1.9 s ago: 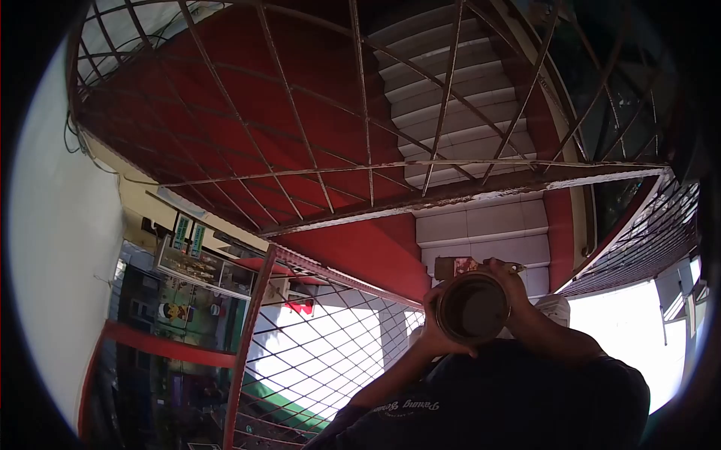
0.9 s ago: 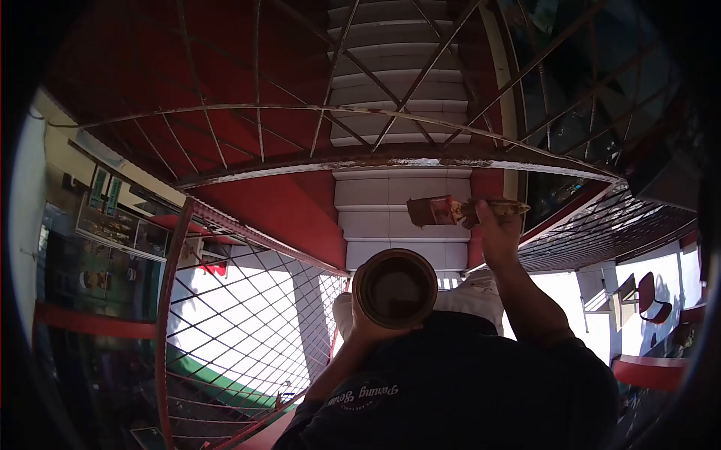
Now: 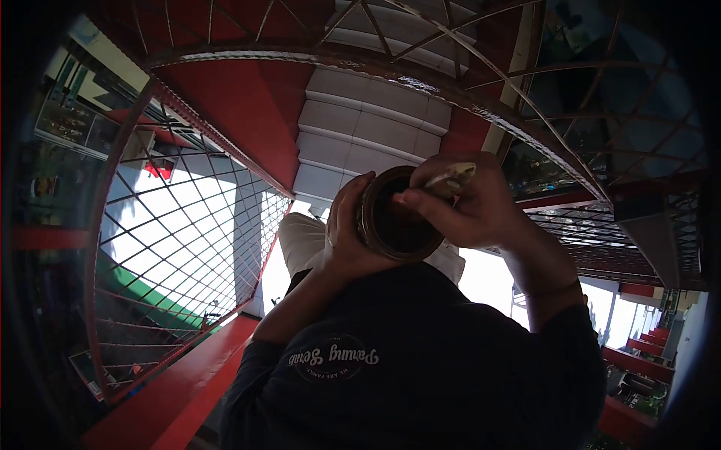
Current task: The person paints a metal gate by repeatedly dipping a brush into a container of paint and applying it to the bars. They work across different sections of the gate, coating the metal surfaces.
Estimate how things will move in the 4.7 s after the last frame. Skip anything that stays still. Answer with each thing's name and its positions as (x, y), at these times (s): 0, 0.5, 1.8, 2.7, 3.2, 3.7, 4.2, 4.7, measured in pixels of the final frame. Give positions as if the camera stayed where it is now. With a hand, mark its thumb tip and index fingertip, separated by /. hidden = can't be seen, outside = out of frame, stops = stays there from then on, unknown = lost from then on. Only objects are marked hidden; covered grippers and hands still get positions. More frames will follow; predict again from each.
open can of brown paint: (398, 216) (398, 202) (343, 200) (337, 201) (341, 202) (338, 206) (325, 204) (326, 204)
flat paintbrush with wooden handle: (434, 187) (477, 188) (503, 112) (487, 100) (490, 117) (488, 108) (471, 125) (500, 23)
left hand: (416, 249)/(365, 179) (405, 230)/(363, 171) (368, 245)/(310, 177) (361, 246)/(303, 179) (363, 249)/(307, 179) (361, 252)/(309, 183) (353, 251)/(295, 182) (355, 248)/(294, 184)
right hand: (409, 196)/(414, 189) (476, 185)/(477, 175) (500, 117)/(507, 114) (481, 103)/(493, 97) (491, 117)/(497, 116) (481, 107)/(489, 106) (473, 153)/(469, 136) (494, 59)/(501, 35)

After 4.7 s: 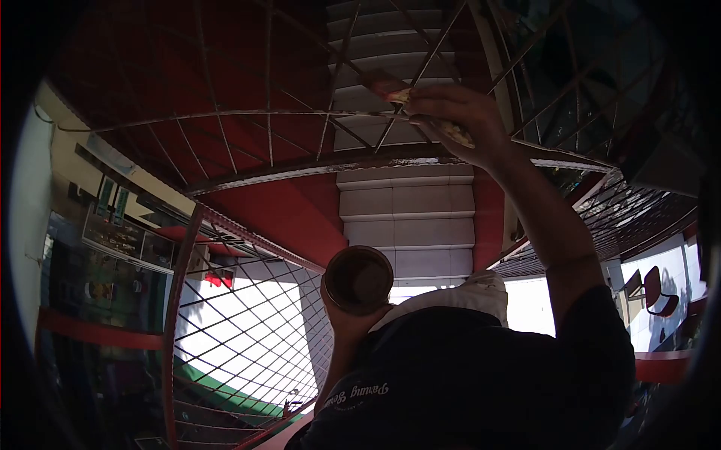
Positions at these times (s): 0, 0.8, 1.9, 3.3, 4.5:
flat paintbrush with wooden handle: (408, 101) (405, 95) (339, 95) outside outside
right hand: (419, 131)/(411, 113) (413, 106)/(399, 99) (353, 118)/(344, 115) (161, 2)/outside outside

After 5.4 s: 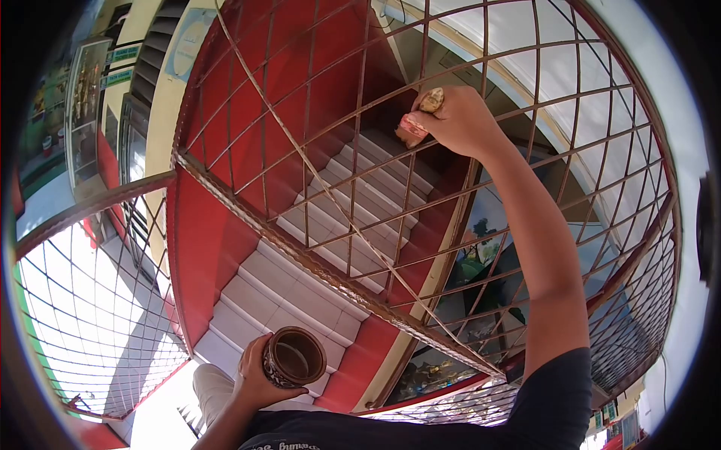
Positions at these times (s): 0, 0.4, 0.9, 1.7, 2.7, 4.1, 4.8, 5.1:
open can of brown paint: (294, 358) (293, 359) (289, 355) (302, 353) (285, 333) (310, 347) (322, 354) (331, 357)
flat paintbrush with wooden handle: (418, 120) (434, 77) (498, 149) (600, 122) (449, 362) (586, 235) (593, 303) (537, 374)
left hand: (304, 393)/(267, 336) (303, 393)/(266, 336) (300, 391)/(265, 334) (317, 386)/(294, 328) (316, 361)/(278, 308) (327, 381)/(294, 320) (341, 388)/(320, 329) (345, 393)/(327, 333)
right hand: (415, 111)/(425, 113) (428, 76)/(440, 83) (499, 164)/(501, 149) (597, 125)/(599, 116) (444, 372)/(453, 366) (580, 255)/(580, 244) (587, 315)/(594, 307) (533, 382)/(540, 379)

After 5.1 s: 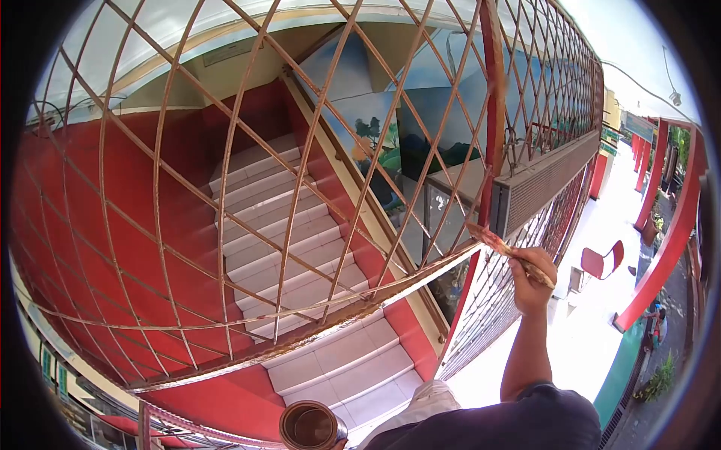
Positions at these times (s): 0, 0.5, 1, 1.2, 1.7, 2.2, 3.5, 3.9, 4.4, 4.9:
flat paintbrush with wooden handle: (505, 250) (466, 277) (437, 292) (427, 298) (313, 377) (274, 421) (285, 417) (313, 418) (328, 427) (333, 426)
left hand: (351, 438)/(290, 414) (347, 437)/(287, 413) (345, 446)/(281, 435) (345, 447)/(285, 438) (338, 443)/(276, 432) (339, 439)/(274, 435) (340, 441)/(277, 437) (331, 441)/(273, 435) stops
right hand: (511, 261)/(515, 253) (470, 285)/(474, 278) (452, 297)/(451, 289) (446, 299)/(442, 293) (323, 369)/(319, 357) (267, 423)/(267, 417) (280, 420)/(277, 416) (323, 420)/(309, 417) (353, 432)/(335, 431) (358, 432)/(341, 431)

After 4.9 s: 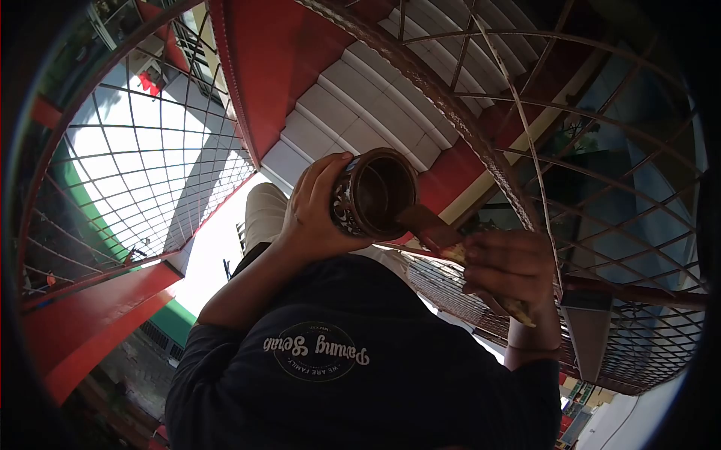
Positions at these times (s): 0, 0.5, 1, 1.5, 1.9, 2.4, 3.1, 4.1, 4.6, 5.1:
open can of brown paint: (375, 195) (380, 200) (374, 196) (368, 189) (363, 186) (357, 182) (341, 128) (319, 150) (329, 157) (328, 162)
flat paintbrush with wooden handle: (456, 250) (471, 185) (481, 191) (450, 235) (463, 231) (481, 210) (544, 91) hidden hidden hidden
left hand: (379, 231)/(348, 155) (381, 233)/(360, 162) (377, 228)/(352, 158) (371, 222)/(339, 150) (365, 221)/(333, 148) (357, 218)/(323, 146) (354, 177)/(292, 94) (335, 199)/(271, 120) (341, 204)/(280, 121) (342, 206)/(279, 127)
right hand: (463, 287)/(468, 272) (489, 159)/(490, 155) (502, 157)/(502, 153) (478, 293)/(465, 270) (484, 290)/(475, 269) (496, 232)/(504, 226) (578, 107)/(575, 103) unknown

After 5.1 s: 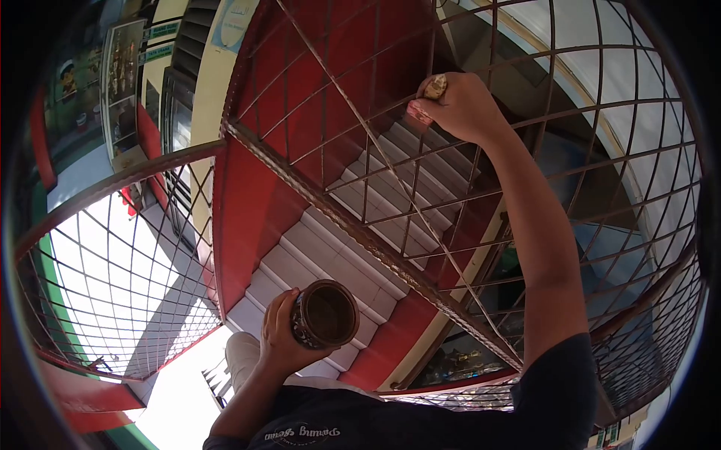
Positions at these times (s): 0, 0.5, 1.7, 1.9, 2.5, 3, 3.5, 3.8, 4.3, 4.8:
open can of brown paint: (324, 315) (333, 319) (333, 317) (331, 320) (338, 323) (347, 324) (333, 324) (341, 322) (370, 322) (378, 334)
flat paintbrush with wooden handle: (424, 106) (462, 91) (482, 18) (464, 56) (475, 127) (492, 106) (538, 119) (523, 193) (441, 314) (453, 349)
left hand: (333, 344)/(295, 291) (341, 349)/(305, 295) (343, 348)/(306, 296) (340, 348)/(302, 297) (347, 353)/(311, 302) (354, 354)/(321, 301) (344, 357)/(302, 303) (348, 357)/(308, 300) (377, 358)/(342, 296) (383, 370)/(359, 305)
right hand: (416, 103)/(424, 107) (462, 89)/(464, 85) (478, 23)/(481, 20) (468, 54)/(469, 45) (487, 143)/(476, 136) (493, 131)/(489, 120) (557, 118)/(555, 117) (548, 197)/(544, 192) (462, 319)/(465, 312) (463, 368)/(470, 361)

